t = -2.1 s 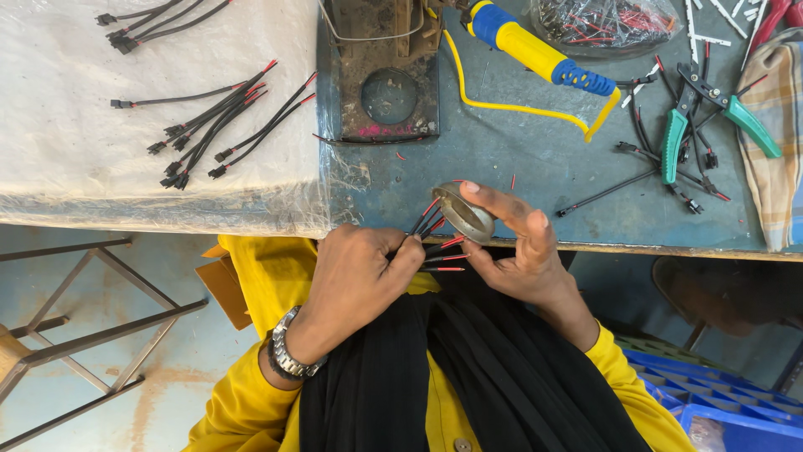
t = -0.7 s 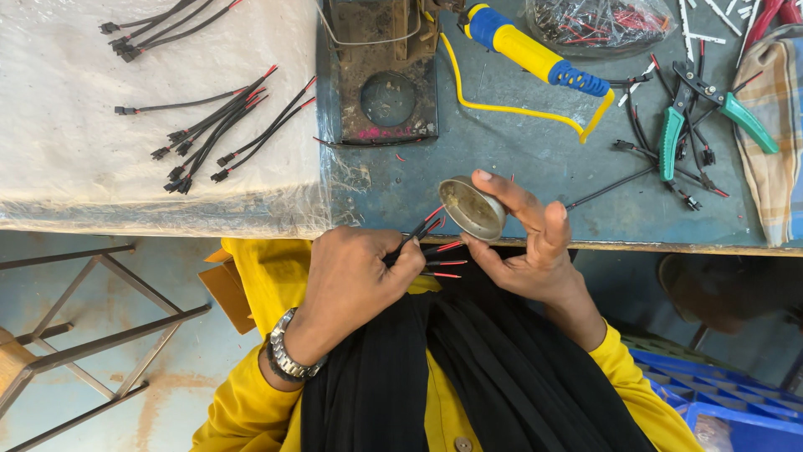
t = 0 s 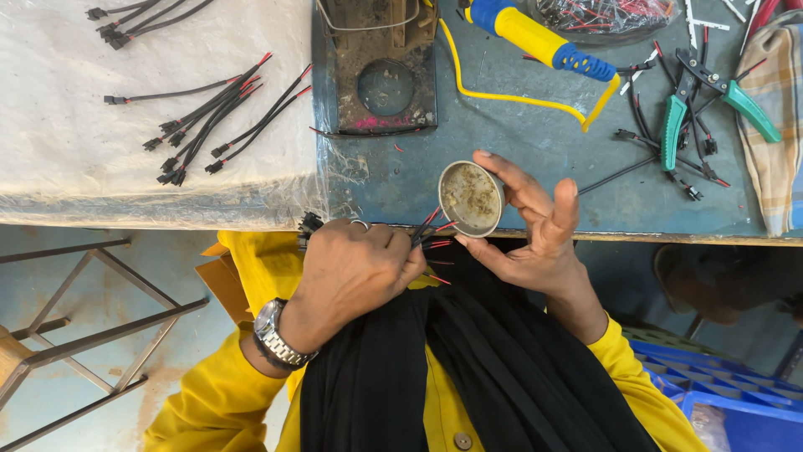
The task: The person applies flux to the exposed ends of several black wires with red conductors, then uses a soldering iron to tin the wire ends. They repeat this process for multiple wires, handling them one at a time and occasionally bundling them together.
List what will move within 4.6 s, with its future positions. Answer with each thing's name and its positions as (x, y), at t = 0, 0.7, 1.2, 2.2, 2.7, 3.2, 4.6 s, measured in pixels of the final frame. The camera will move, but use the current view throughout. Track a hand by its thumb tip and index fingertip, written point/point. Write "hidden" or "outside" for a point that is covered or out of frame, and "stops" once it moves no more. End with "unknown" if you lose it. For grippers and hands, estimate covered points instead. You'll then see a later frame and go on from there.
round metal flux tin: (470, 198) (460, 198) (456, 208) (452, 217) (459, 208) (478, 198) (479, 195)
bundle of black wires with red tips: (404, 244) (395, 239) (390, 244) (396, 251) (393, 252) (390, 250) (383, 243)
left hand: (417, 249)/(388, 255) (401, 232)/(386, 262) (401, 232)/(378, 254) (406, 238)/(385, 253) (403, 239)/(384, 252) (405, 245)/(400, 232) (401, 244)/(399, 218)
right hand: (461, 234)/(568, 181) (459, 229)/(551, 174) (455, 237)/(547, 190) (454, 247)/(545, 199) (460, 239)/(553, 189) (472, 238)/(587, 159) (472, 235)/(588, 151)

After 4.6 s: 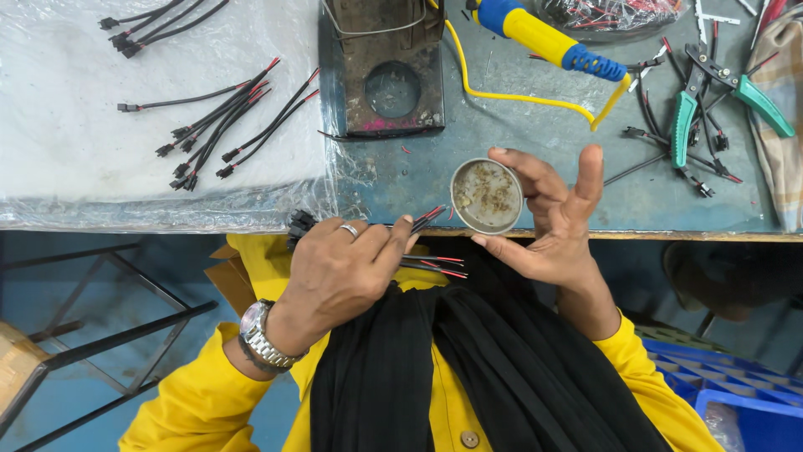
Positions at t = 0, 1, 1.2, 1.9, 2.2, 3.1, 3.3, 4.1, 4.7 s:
round metal flux tin: (487, 196) (475, 211) (476, 211) (472, 219) (472, 222) (482, 210) (482, 213) (473, 225) (477, 222)
bundle of black wires with red tips: (391, 245) (377, 226) (376, 226) (386, 234) (385, 235) (393, 253) (392, 261) (400, 258) (401, 259)
left hand: (409, 245)/(406, 219) (393, 216)/(383, 242) (391, 214)/(379, 240) (397, 221)/(368, 254) (397, 223)/(370, 256) (407, 247)/(397, 252) (411, 255)/(402, 253) (415, 253)/(394, 260) (420, 253)/(396, 260)
right hand: (480, 236)/(596, 151) (474, 246)/(575, 163) (474, 245)/(579, 162) (472, 247)/(562, 199) (469, 248)/(554, 207) (476, 243)/(579, 182) (475, 244)/(580, 183) (473, 252)/(567, 198) (475, 252)/(570, 192)

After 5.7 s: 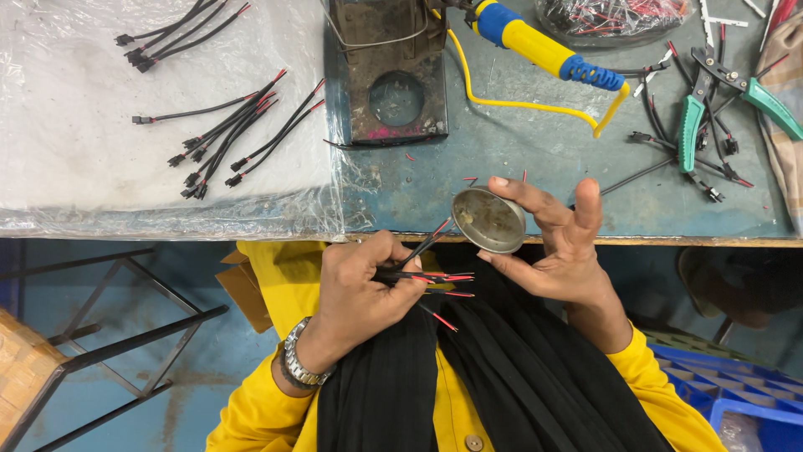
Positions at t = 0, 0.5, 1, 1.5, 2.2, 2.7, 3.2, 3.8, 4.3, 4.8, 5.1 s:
round metal flux tin: (489, 220) (490, 216) (491, 215) (499, 209) (488, 220) (487, 218) (486, 219) (495, 202) (494, 180) (489, 207) (489, 210)
bundle of black wires with red tips: (397, 275) (396, 279) (391, 272) (393, 282) (396, 256) (393, 255) (392, 254) (387, 234) (381, 189) (412, 236) (410, 237)
left hand: (423, 271)/(401, 265) (409, 259)/(407, 247) (403, 258)/(404, 249) (408, 257)/(401, 258) (409, 253)/(394, 260) (408, 252)/(391, 259) (406, 250)/(391, 257) (402, 225)/(389, 246) (400, 177)/(379, 202) (428, 235)/(404, 240) (427, 235)/(401, 238)
right hand: (485, 253)/(589, 182) (487, 257)/(593, 168) (484, 257)/(596, 156) (492, 250)/(607, 155) (485, 257)/(589, 171) (486, 255)/(587, 169) (486, 255)/(587, 169) (492, 243)/(600, 152) (486, 218)/(586, 138) (482, 240)/(595, 182) (482, 245)/(595, 183)

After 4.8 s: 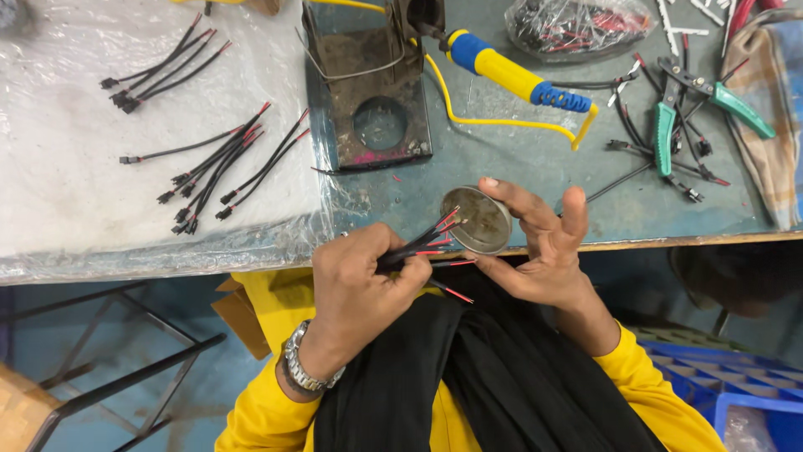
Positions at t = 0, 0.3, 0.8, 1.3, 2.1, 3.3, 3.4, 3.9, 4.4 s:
round metal flux tin: (476, 220) (475, 223) (472, 227) (475, 228) (481, 222) (462, 243) stops
bundle of black wires with red tips: (401, 254) (400, 255) (402, 257) (401, 262) (383, 254) (394, 257) stops
right hand: (472, 252)/(574, 190) (472, 257)/(575, 191) (472, 261)/(572, 195) (472, 262)/(578, 192) (476, 256)/(588, 187) (461, 274)/(558, 220) (462, 273)/(557, 221) (463, 267)/(560, 212) (466, 266)/(562, 214)

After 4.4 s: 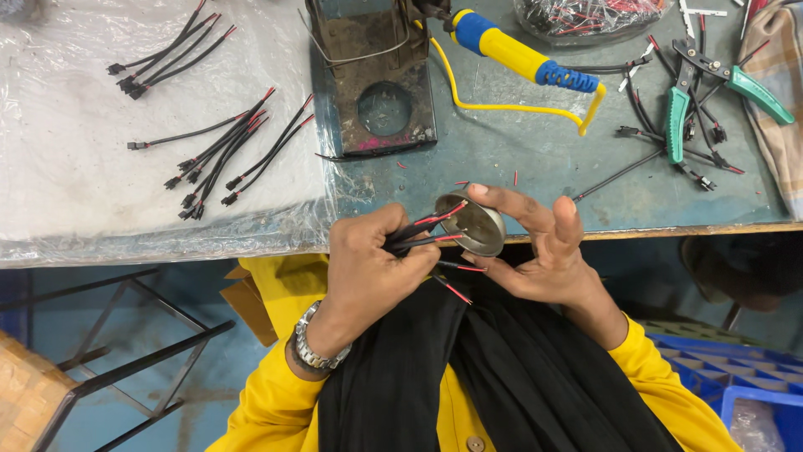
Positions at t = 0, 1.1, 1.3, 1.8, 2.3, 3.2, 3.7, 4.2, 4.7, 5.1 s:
round metal flux tin: (470, 223) (484, 202) (484, 199) (472, 214) (467, 221) (476, 210) (475, 218) (471, 225) (477, 219) (486, 215)
bundle of black wires with red tips: (401, 241) (387, 239) (385, 234) (394, 250) (398, 250) (378, 237) (386, 236) (389, 233) (383, 236) (371, 231)
left hand: (427, 239)/(393, 247) (421, 229)/(374, 252) (416, 226)/(385, 241) (409, 250)/(382, 257) (417, 250)/(383, 258) (404, 236)/(382, 260) (406, 235)/(392, 256) (406, 236)/(388, 257) (405, 238)/(389, 261) (399, 238)/(377, 258)
right hand: (471, 253)/(566, 198) (477, 239)/(588, 163) (476, 236)/(584, 163) (471, 247)/(569, 188) (462, 253)/(557, 198) (473, 245)/(577, 179) (472, 249)/(575, 190) (469, 255)/(568, 210) (475, 249)/(580, 189) (480, 256)/(600, 169)

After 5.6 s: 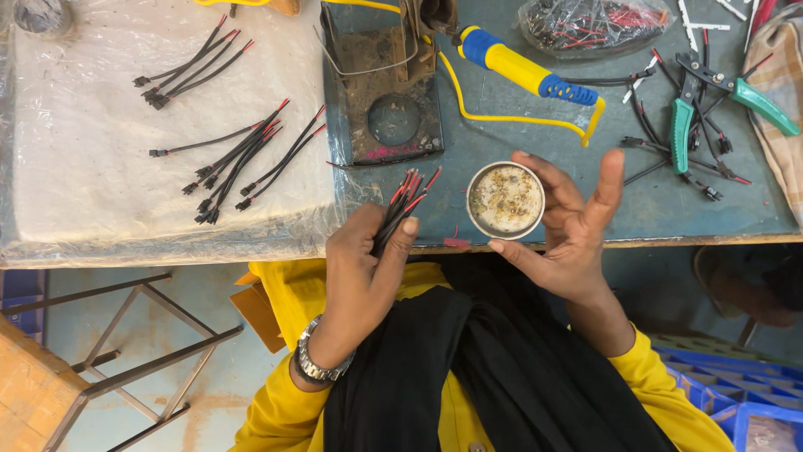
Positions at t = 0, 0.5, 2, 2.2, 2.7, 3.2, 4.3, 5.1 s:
round metal flux tin: (506, 200) (499, 207) (491, 228) (491, 229) (492, 226) (491, 228) (490, 211) (497, 208)
bundle of black wires with red tips: (389, 226) (401, 242) (416, 310) (413, 309) (415, 311) (412, 305) (381, 269) (379, 273)
left hand: (413, 222)/(389, 240) (423, 237)/(412, 228) (442, 276)/(430, 274) (441, 277)/(428, 275) (444, 277)/(430, 274) (442, 274)/(427, 268) (415, 255)/(399, 240) (419, 257)/(397, 254)
right hand: (496, 241)/(617, 159) (490, 247)/(606, 173) (489, 267)/(601, 174) (489, 268)/(599, 175) (489, 264)/(597, 171) (491, 265)/(598, 172) (492, 256)/(587, 140) (496, 251)/(598, 143)

